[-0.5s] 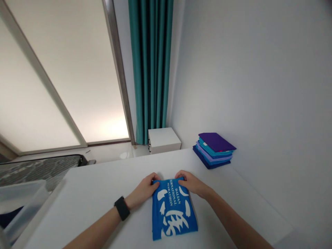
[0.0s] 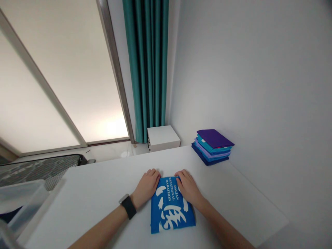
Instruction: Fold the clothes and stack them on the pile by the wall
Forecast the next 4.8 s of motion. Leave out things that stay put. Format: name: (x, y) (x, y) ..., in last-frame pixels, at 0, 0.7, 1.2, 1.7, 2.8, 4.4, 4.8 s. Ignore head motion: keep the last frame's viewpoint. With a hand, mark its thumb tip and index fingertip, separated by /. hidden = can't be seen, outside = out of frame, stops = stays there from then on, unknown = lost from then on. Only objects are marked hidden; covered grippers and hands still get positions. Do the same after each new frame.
blue marathon T-shirt with white print: (172, 204) (174, 205) (174, 204) (173, 203) (172, 202) (212, 134) (210, 136)
left hand: (159, 176)/(161, 179) (178, 209)/(177, 185) (176, 205)/(176, 183) (173, 175)/(168, 180) (180, 178)/(176, 185) (206, 126)/(200, 131) (206, 129)/(198, 129)
right hand: (178, 178)/(174, 178) (177, 179)/(177, 177) (177, 181)/(176, 178) (177, 179)/(176, 177) (180, 176)/(178, 172) (214, 127)/(214, 128) (216, 129)/(214, 128)

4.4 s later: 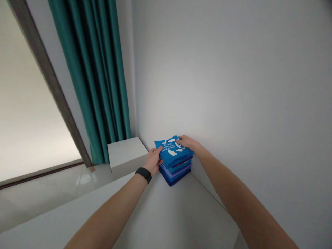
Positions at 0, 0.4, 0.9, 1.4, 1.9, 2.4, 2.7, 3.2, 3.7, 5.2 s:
left hand: (164, 144)/(159, 150) (165, 147)/(159, 148) (169, 148)/(159, 143) (173, 153)/(161, 143) (172, 154)/(165, 146) (172, 154)/(165, 147) (164, 149)/(163, 142) (176, 153)/(175, 147) (167, 150)/(165, 144) (176, 166)/(174, 151)
right hand: (174, 142)/(175, 143) (177, 143)/(176, 141) (181, 143)/(177, 141) (197, 156)/(193, 148) (192, 156)/(191, 150) (193, 155)/(193, 151) (197, 158)/(196, 152) (176, 147)/(172, 144) (176, 150)/(173, 146) (190, 164)/(192, 155)

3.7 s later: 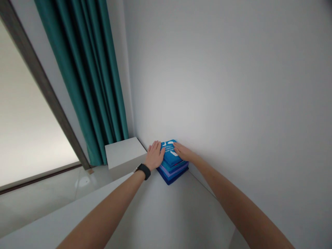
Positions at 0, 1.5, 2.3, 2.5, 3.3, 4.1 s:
left hand: (165, 149)/(162, 143) (173, 165)/(171, 150) (167, 150)/(158, 144) (165, 151)/(157, 145) (178, 151)/(175, 145) (179, 154)/(171, 144)
right hand: (173, 148)/(170, 145) (188, 163)/(189, 154) (183, 177)/(186, 166) (183, 177)/(186, 167) (184, 179)/(184, 169) (186, 165)/(180, 152)

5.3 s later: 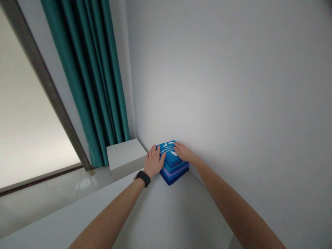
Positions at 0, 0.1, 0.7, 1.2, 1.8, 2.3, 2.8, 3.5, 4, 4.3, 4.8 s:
left hand: (165, 154)/(159, 147) (165, 157)/(160, 148) (170, 181)/(170, 165) (164, 186)/(164, 170) (146, 198)/(150, 189) (116, 212)/(123, 209) outside unknown
right hand: (174, 148)/(171, 145) (176, 151)/(173, 146) (188, 167)/(188, 157) (181, 178)/(183, 166) (165, 197)/(165, 181) (140, 210)/(137, 192) outside/(74, 230) outside unknown

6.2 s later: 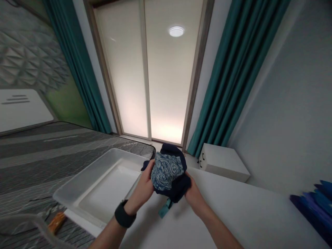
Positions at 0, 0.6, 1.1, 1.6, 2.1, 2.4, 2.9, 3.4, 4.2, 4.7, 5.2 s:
navy T-shirt with patterned sleeves: (168, 175) (197, 196) (197, 203) (197, 205) (197, 208) (195, 209) (194, 208) (194, 209) (203, 187) (209, 179) (209, 180)
left hand: (160, 172)/(161, 157) (184, 194)/(186, 192) (184, 196)/(181, 181) (180, 187)/(178, 194) (192, 205)/(194, 196) (194, 208)/(196, 203) (190, 198)/(189, 194) (192, 185)/(193, 185) (201, 188)/(204, 188) (200, 179)/(202, 178) (190, 168)/(193, 164)
right hand: (177, 178)/(175, 172) (226, 205)/(223, 204) (224, 202)/(223, 206) (232, 203)/(227, 199) (229, 205)/(221, 201) (220, 208)/(211, 203) (222, 209)/(216, 209) (209, 214)/(213, 194) (244, 206)/(238, 194) (249, 204)/(242, 192) (220, 207)/(213, 199)

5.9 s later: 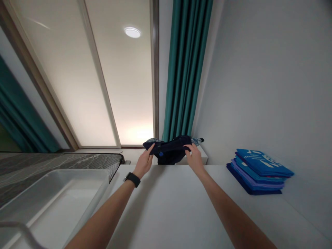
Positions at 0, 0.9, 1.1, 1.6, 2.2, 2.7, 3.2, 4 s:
navy T-shirt with patterned sleeves: (171, 149) (167, 182) (167, 187) (167, 204) (167, 211) (168, 210) (169, 214) (167, 211)
left hand: (152, 153)/(154, 144) (151, 199)/(149, 201) (151, 207)/(148, 209) (147, 234)/(144, 237) (143, 191)/(143, 180) (127, 187)/(128, 183) (127, 193)/(130, 195) (143, 216)/(148, 202)
right hand: (186, 149)/(183, 147) (187, 197)/(184, 193) (189, 203)/(185, 198) (193, 229)/(187, 219) (195, 203)/(190, 196) (208, 197)/(205, 185) (212, 201)/(206, 194) (195, 218)/(188, 207)

